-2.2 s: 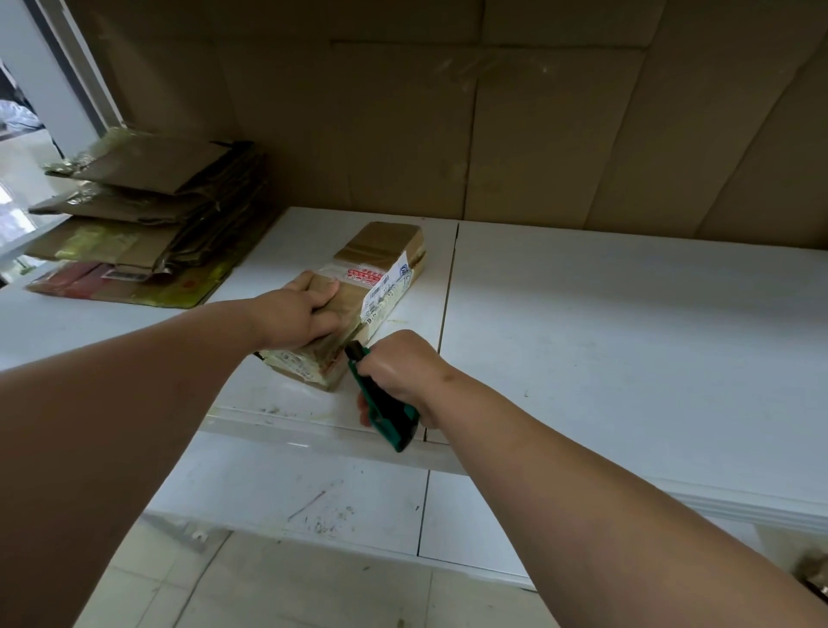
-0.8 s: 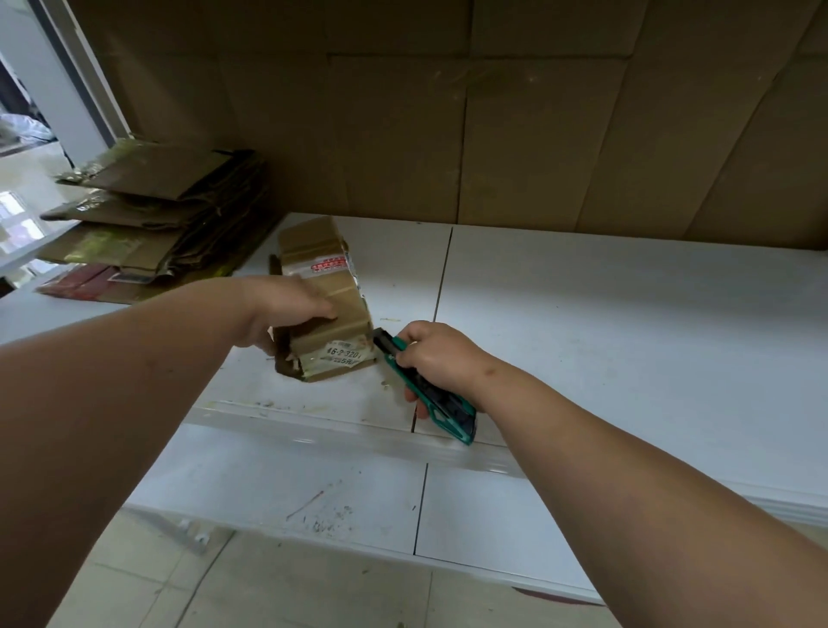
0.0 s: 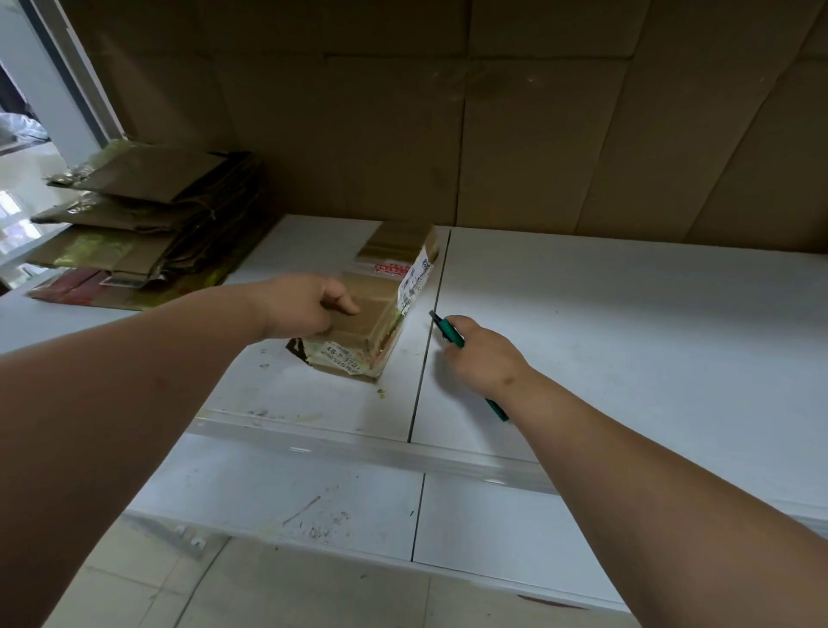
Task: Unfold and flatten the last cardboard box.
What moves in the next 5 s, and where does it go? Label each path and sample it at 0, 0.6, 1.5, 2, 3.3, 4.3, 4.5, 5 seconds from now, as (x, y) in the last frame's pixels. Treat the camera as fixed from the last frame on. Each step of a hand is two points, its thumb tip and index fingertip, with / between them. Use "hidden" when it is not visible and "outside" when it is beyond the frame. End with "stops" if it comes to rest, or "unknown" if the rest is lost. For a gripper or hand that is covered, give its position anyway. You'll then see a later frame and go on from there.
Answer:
small brown cardboard box with white label: (371, 300) (376, 301) (391, 285) stops
green utility knife: (468, 365) (464, 367) (472, 354) (469, 356) (463, 350) (461, 343) (461, 339) (457, 347)
left hand: (335, 323)/(368, 312) (366, 343)/(374, 291) (413, 303)/(396, 278) (412, 316)/(398, 289) (411, 303)/(400, 287) (404, 297)/(396, 287) (405, 297)/(397, 284) (411, 299)/(399, 290)
right hand: (451, 342)/(443, 320) (449, 329)/(440, 327) (464, 341)/(458, 354) (457, 342)/(458, 364) (455, 340)/(453, 363) (455, 335)/(454, 352) (456, 331)/(453, 346) (454, 345)/(457, 366)

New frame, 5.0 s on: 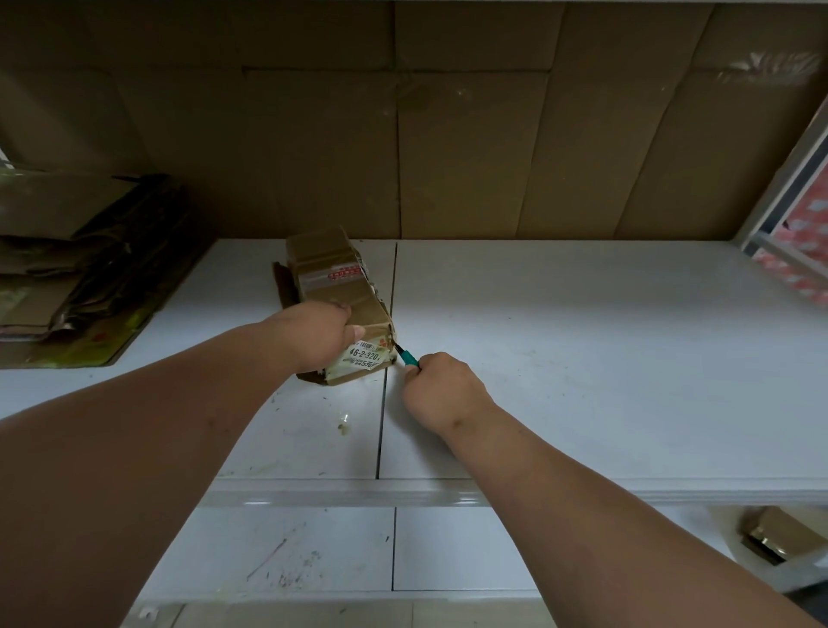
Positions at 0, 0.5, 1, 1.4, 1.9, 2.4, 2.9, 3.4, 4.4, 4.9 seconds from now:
small brown cardboard box with white label: (336, 306) (331, 299) (331, 300) (331, 300) (331, 300) (332, 299) (333, 300) (325, 294) (330, 292) (371, 294)
green utility knife: (417, 368) (413, 377) (410, 360) (409, 361) (409, 371) (407, 352) (405, 357) (424, 393) (452, 372) (443, 341)
left hand: (363, 323)/(350, 313) (346, 316)/(339, 317) (348, 314)/(339, 301) (353, 316)/(344, 306) (348, 314)/(338, 310) (352, 316)/(342, 317) (354, 316)/(344, 311) (337, 309)/(328, 319) (342, 316)/(382, 299) (343, 331)/(361, 314)
right hand: (413, 366)/(418, 387) (414, 383)/(417, 399) (407, 358)/(412, 378) (408, 362)/(414, 389) (413, 378)/(416, 394) (407, 350)/(412, 378) (403, 358)/(408, 383) (412, 372)/(413, 392) (443, 339)/(441, 362) (439, 344)/(448, 361)

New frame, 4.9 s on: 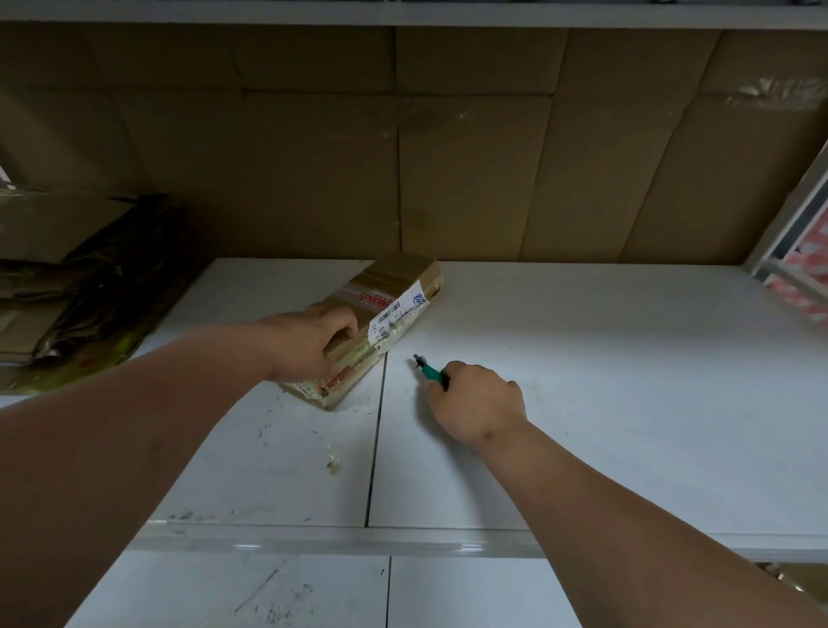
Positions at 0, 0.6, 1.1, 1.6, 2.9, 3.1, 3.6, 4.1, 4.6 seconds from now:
small brown cardboard box with white label: (366, 324) (364, 324) (361, 323) (363, 320) (369, 319) (370, 323) (371, 336) (372, 339) (373, 343)
green utility knife: (440, 378) (395, 374) (368, 373) (360, 366) (520, 351) (529, 360) stops
left hand: (337, 361)/(355, 344) (311, 375)/(333, 326) (320, 361)/(331, 325) (322, 355)/(336, 330) (331, 374)/(332, 317) (330, 373)/(333, 318) (325, 371)/(331, 331) (326, 368)/(331, 336) (344, 382)/(323, 336)
right hand: (436, 377)/(445, 395) (388, 370)/(380, 357) (352, 379)/(340, 365) (343, 373)/(344, 371) (494, 349)/(499, 354) (452, 348)/(445, 323) (391, 376)/(395, 352) (374, 376)/(378, 359) (394, 378)/(391, 384)

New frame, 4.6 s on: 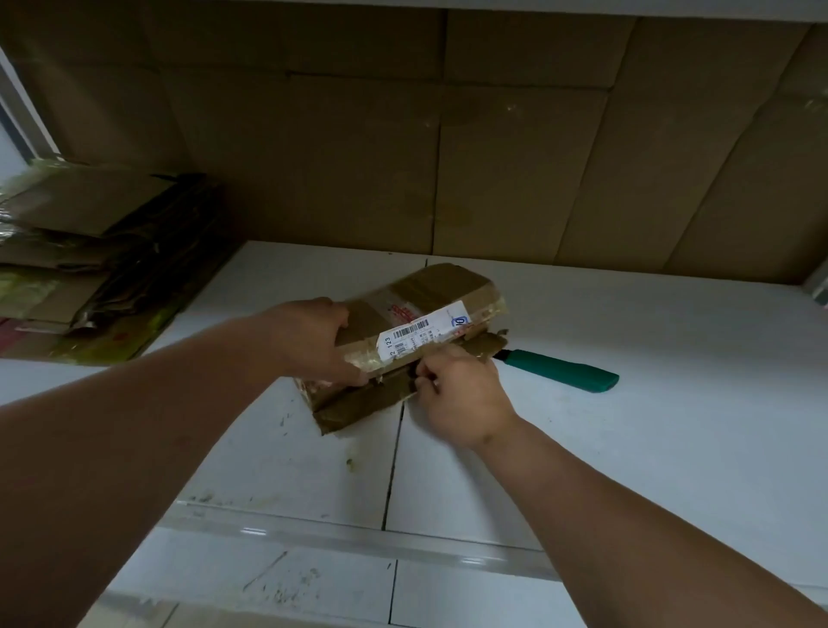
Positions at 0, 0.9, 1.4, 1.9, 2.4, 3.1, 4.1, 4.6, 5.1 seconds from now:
small brown cardboard box with white label: (401, 341) (385, 350) (359, 322) (356, 323) (349, 326) (363, 349) (392, 341) (356, 348) (346, 362)
left hand: (368, 378)/(350, 329) (329, 315)/(325, 338) (286, 302)/(229, 264) (229, 320)/(228, 258) (208, 317)/(238, 282) (318, 347)/(315, 296) (266, 319)/(248, 272) (332, 337)/(323, 320) (307, 368)/(301, 335)
right hand: (420, 378)/(416, 384) (451, 328)/(498, 305) (464, 310)/(453, 312) (477, 324)/(473, 308) (474, 326)/(472, 318) (483, 342)/(476, 335) (473, 323)/(501, 315) (423, 372)/(428, 373) (377, 429)/(397, 345)

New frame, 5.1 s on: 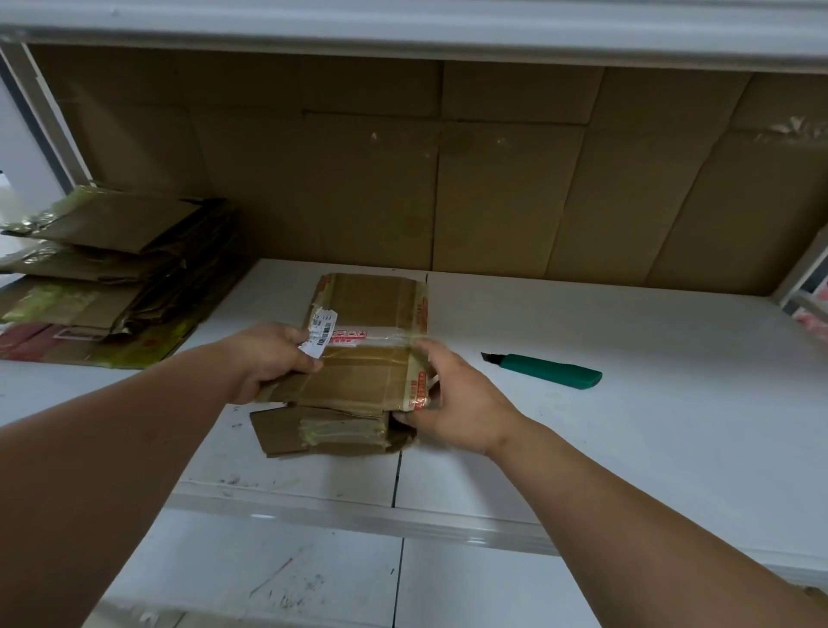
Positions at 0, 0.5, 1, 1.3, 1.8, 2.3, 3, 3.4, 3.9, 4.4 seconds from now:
small brown cardboard box with white label: (358, 360) (359, 355) (361, 359) (353, 374) (353, 377) (345, 353) (356, 360) (365, 363) (359, 370) (350, 391)
left hand: (323, 366)/(316, 338) (329, 352)/(319, 329) (320, 348)/(328, 313) (412, 355)/(373, 335) (372, 395)/(379, 356) (347, 318)/(389, 321) (333, 329)/(367, 322) (294, 383)/(325, 336) (278, 410)/(327, 371) (311, 411)/(302, 369)
right hand: (387, 416)/(404, 344) (399, 411)/(387, 384) (411, 419)/(380, 401) (368, 435)/(368, 402) (378, 432)/(373, 403) (426, 318)/(454, 286) (470, 329)/(461, 326) (472, 376)/(454, 358) (463, 365)/(451, 375) (465, 398)/(467, 365)

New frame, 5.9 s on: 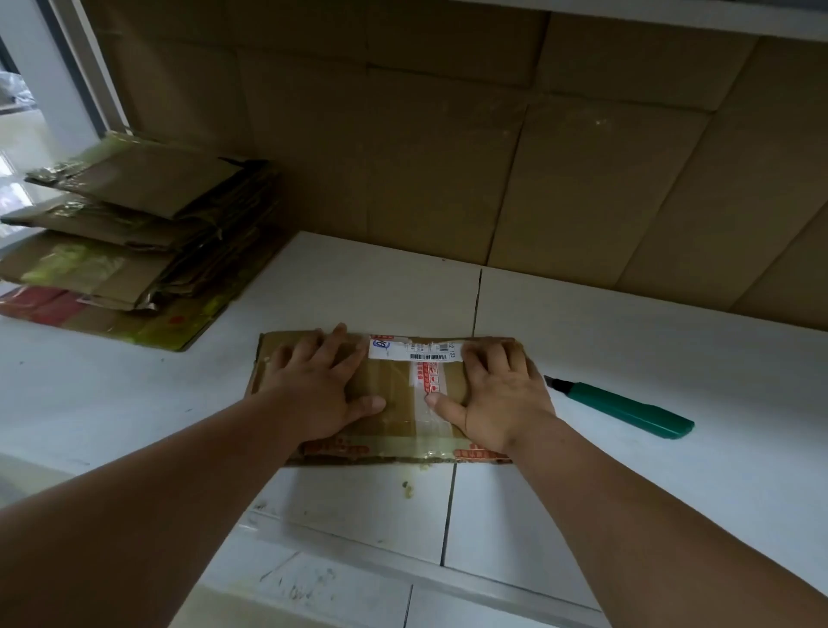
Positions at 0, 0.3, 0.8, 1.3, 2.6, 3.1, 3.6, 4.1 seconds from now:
small brown cardboard box with white label: (395, 395) (392, 399) (390, 401) (395, 403) (195, 326) (113, 264) (107, 178) (97, 192)
left hand: (382, 400)/(362, 338) (372, 426)/(337, 352) (370, 432)/(332, 361) (367, 465)/(335, 378) (132, 297)/(127, 254) (58, 259)/(14, 180) (37, 178)/(68, 154) (70, 190)/(78, 186)
right hand: (430, 391)/(464, 343) (450, 396)/(479, 356) (454, 412)/(484, 371) (517, 419)/(538, 386) (336, 385)/(326, 378) (218, 331)/(221, 316) (160, 217)/(173, 212) (61, 221)/(146, 199)

